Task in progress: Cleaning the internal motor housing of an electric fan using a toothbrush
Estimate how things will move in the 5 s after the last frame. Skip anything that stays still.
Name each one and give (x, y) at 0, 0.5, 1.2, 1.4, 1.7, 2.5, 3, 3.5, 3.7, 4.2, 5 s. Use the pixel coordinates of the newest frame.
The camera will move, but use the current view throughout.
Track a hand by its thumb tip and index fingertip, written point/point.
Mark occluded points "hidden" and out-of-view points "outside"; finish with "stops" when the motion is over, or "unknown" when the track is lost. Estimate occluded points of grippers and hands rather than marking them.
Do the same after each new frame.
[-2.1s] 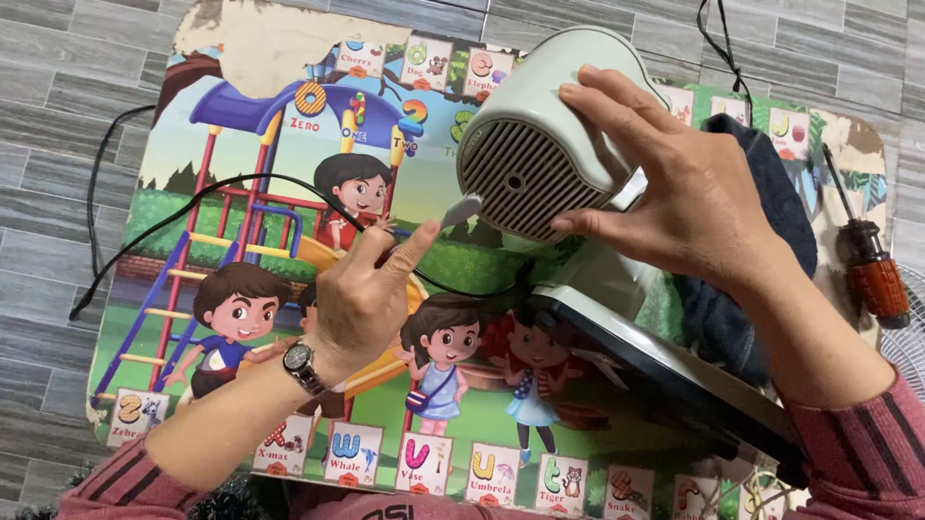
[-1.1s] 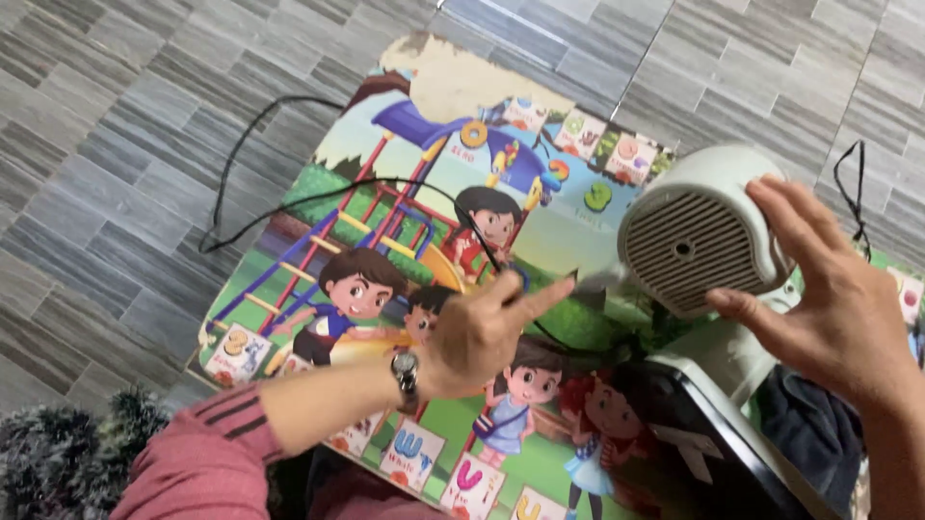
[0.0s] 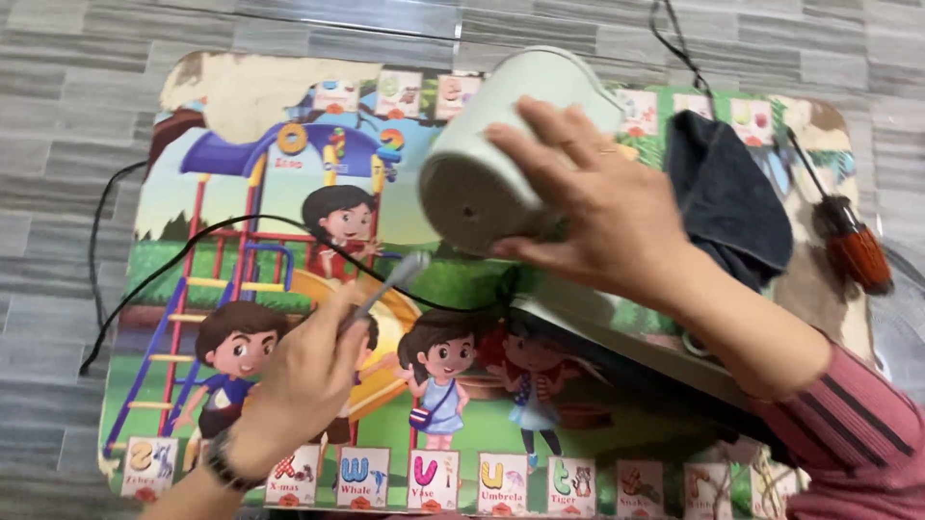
pale green electric fan body: (578, 217) (599, 241) (582, 251) (581, 267) (580, 296) (600, 329) (598, 329) (603, 333) (610, 341) (580, 337) (578, 329)
pink and grey toothbrush: (351, 318) (385, 362) (376, 376) (376, 376) (376, 376) hidden hidden hidden hidden hidden (282, 394)
left hand: (357, 333)/(358, 285) (386, 368)/(427, 347) (413, 151)/(447, 146) (391, 193)/(436, 192) (364, 267)/(413, 224) (412, 232)/(489, 256) (416, 289)/(479, 268) (426, 359)/(462, 278) (433, 358)/(455, 269) (391, 352)/(416, 262) (284, 400)/(297, 386)
right hand: (502, 248)/(493, 131) (631, 197)/(666, 103) (600, 235)/(593, 209) (590, 260)/(598, 227) (584, 331)/(602, 243) (631, 370)/(621, 310) (626, 361)/(635, 270) (629, 349)/(616, 269) (636, 377)/(627, 270) (549, 386)/(569, 285) (549, 377)/(568, 281)

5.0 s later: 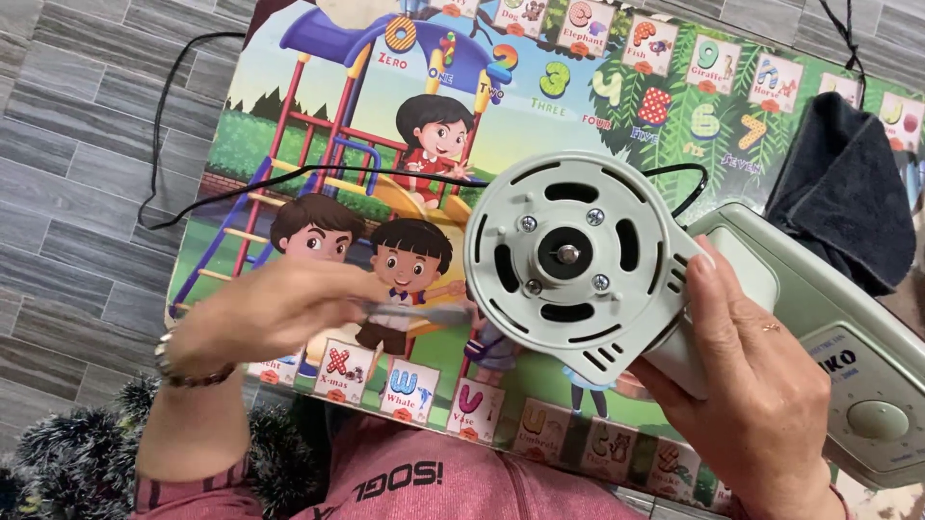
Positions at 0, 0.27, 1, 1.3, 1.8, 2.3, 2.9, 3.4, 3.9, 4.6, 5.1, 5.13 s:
pale green electric fan body: (687, 311) (681, 303) (675, 313) (675, 308) (679, 314) (675, 315) (677, 311) (675, 304) (674, 304) (671, 309) (668, 302) (669, 302)
pink and grey toothbrush: (354, 306) (404, 303) (364, 258) (369, 255) (446, 319) (444, 307) (417, 326) (356, 271) (354, 285) (385, 294) (417, 227) (417, 227)
left hand: (357, 312)/(371, 301) (399, 319)/(453, 311) (370, 267)/(429, 266) (382, 273)/(430, 262) (427, 328)/(495, 318) (451, 314)/(517, 307) (421, 339)/(487, 332) (365, 275)/(421, 253) (394, 285)/(446, 264) (383, 275)/(434, 260) (404, 243)/(457, 196) (404, 246)/(458, 199)
right hand: (631, 351)/(698, 259) (632, 350)/(695, 255) (626, 340)/(686, 258) (632, 343)/(689, 262) (625, 341)/(704, 260) (616, 350)/(704, 252) (610, 345)/(701, 248) (622, 333)/(704, 243) (620, 341)/(706, 245) (613, 341)/(701, 249) stops

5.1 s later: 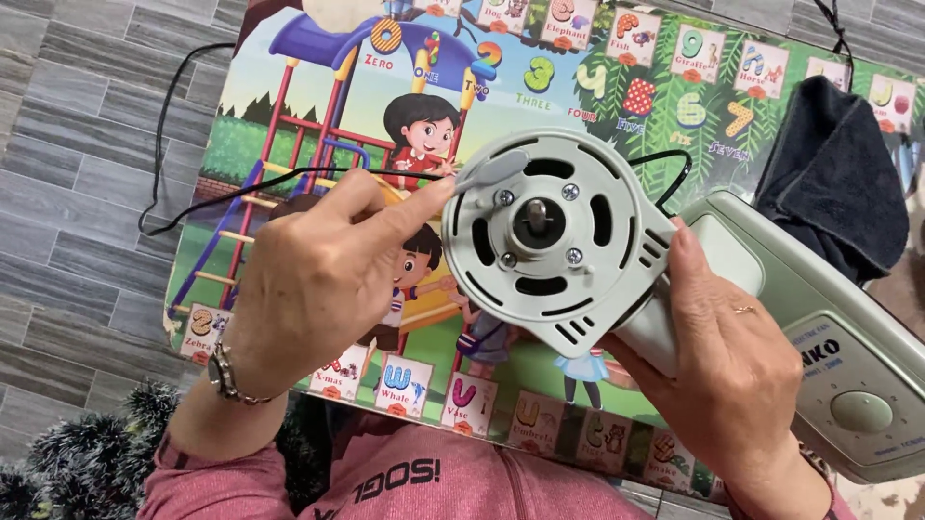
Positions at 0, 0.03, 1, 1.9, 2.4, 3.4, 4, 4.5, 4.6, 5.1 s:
pink and grey toothbrush: (405, 217) (405, 217) (494, 197) (455, 173) (375, 237) (340, 242) (357, 286) (395, 282) (440, 282) (422, 266)
left hand: (393, 234)/(444, 185) (393, 236)/(445, 188) (470, 203)/(542, 173) (446, 182)/(511, 156) (375, 252)/(430, 215) (347, 254)/(390, 212) (366, 287)/(413, 263) (391, 284)/(450, 267) (433, 290)/(505, 278) (449, 263)/(485, 257)

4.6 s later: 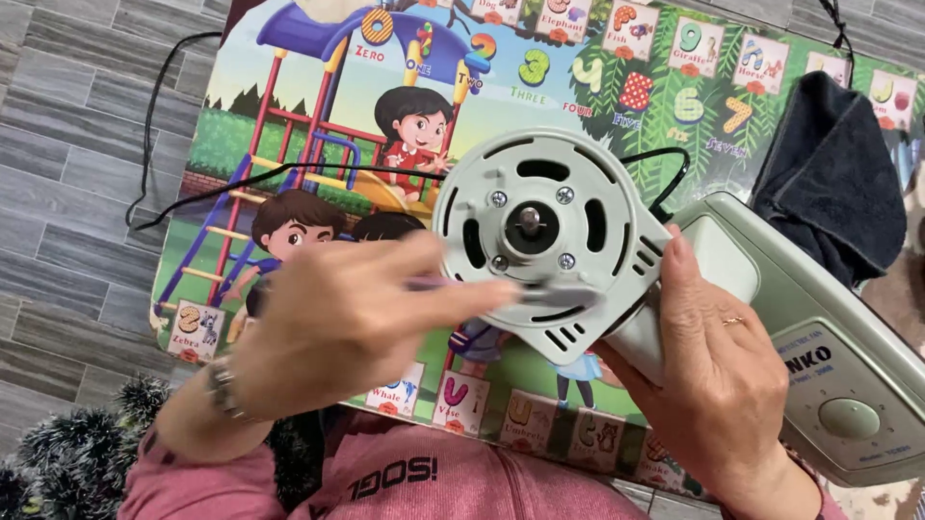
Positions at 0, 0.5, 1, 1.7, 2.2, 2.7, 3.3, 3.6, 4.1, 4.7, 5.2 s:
pale green electric fan body: (653, 296) (652, 299) (649, 304) (646, 299) (645, 304) (646, 305) (647, 305) (647, 309) (644, 312) (649, 305) (650, 305)
pink and grey toothbrush: (434, 286) (415, 269) (411, 268) (368, 260) (322, 227) (408, 254) (337, 227) (358, 187) (345, 196) (346, 253) (316, 228)
left hand: (427, 294)/(501, 282) (444, 265)/(481, 260) (443, 267)/(470, 266) (412, 259)/(433, 258) (383, 234)/(389, 229) (437, 265)/(463, 266) (352, 235)/(406, 211) (378, 209)/(441, 179) (381, 226)/(431, 180) (389, 282)/(439, 231) (340, 217)/(395, 223)

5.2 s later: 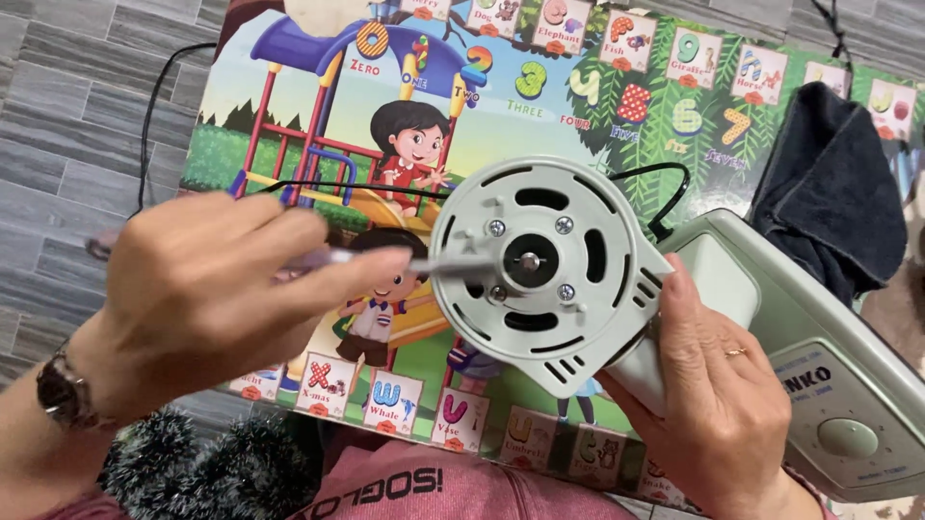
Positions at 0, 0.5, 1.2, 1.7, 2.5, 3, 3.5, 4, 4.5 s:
pale green electric fan body: (650, 329) (646, 329) (648, 329) (648, 329) (639, 334) stops
pink and grey toothbrush: (311, 260) (444, 307) (379, 312) (391, 311) (428, 265) (453, 219) (448, 204) (422, 200) (366, 211)
left hand: (335, 247)/(391, 254) (488, 288)/(507, 275) (430, 297)/(448, 297) (403, 337)/(436, 259) (435, 316)/(488, 237) (408, 241)/(521, 224) (394, 233)/(512, 228) (369, 221)/(484, 223) (347, 247)/(434, 225)
right hand: (603, 351)/(679, 272) (601, 353)/(675, 275) (601, 349)/(679, 278) (598, 350)/(677, 281) (596, 358)/(668, 282) (591, 355)/(664, 281) stops

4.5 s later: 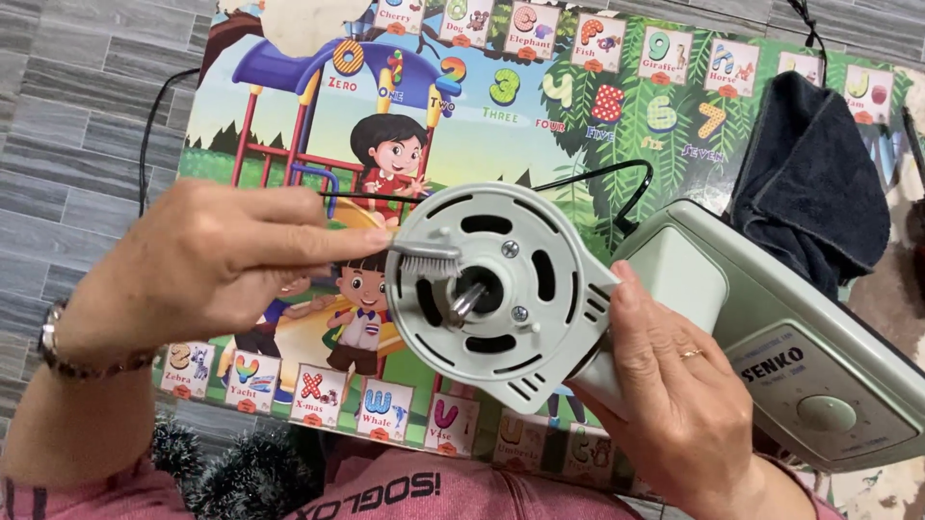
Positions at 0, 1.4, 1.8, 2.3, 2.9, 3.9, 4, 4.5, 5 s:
pale green electric fan body: (601, 344) (614, 333) (612, 335) (615, 336) (613, 335) (623, 330) (624, 327) (614, 349) (588, 380)
pink and grey toothbrush: (318, 231) (297, 225) (296, 198) (362, 237) (319, 188) (302, 124) (343, 81) (551, 182) (543, 171)
left hand: (305, 267)/(387, 241) (343, 240)/(375, 247) (362, 247)/(361, 244) (402, 259)/(385, 271) (354, 224)/(359, 217) (350, 147)/(351, 137) (388, 91)/(399, 71) (587, 204)/(597, 200) (564, 178)/(573, 152)
right hand: (566, 363)/(621, 283) (573, 356)/(635, 281) (572, 355)/(634, 285) (577, 359)/(635, 287) (573, 359)/(632, 285) (575, 359)/(643, 277) (572, 367)/(642, 277) (577, 432)/(644, 280) (620, 216)/(614, 124)

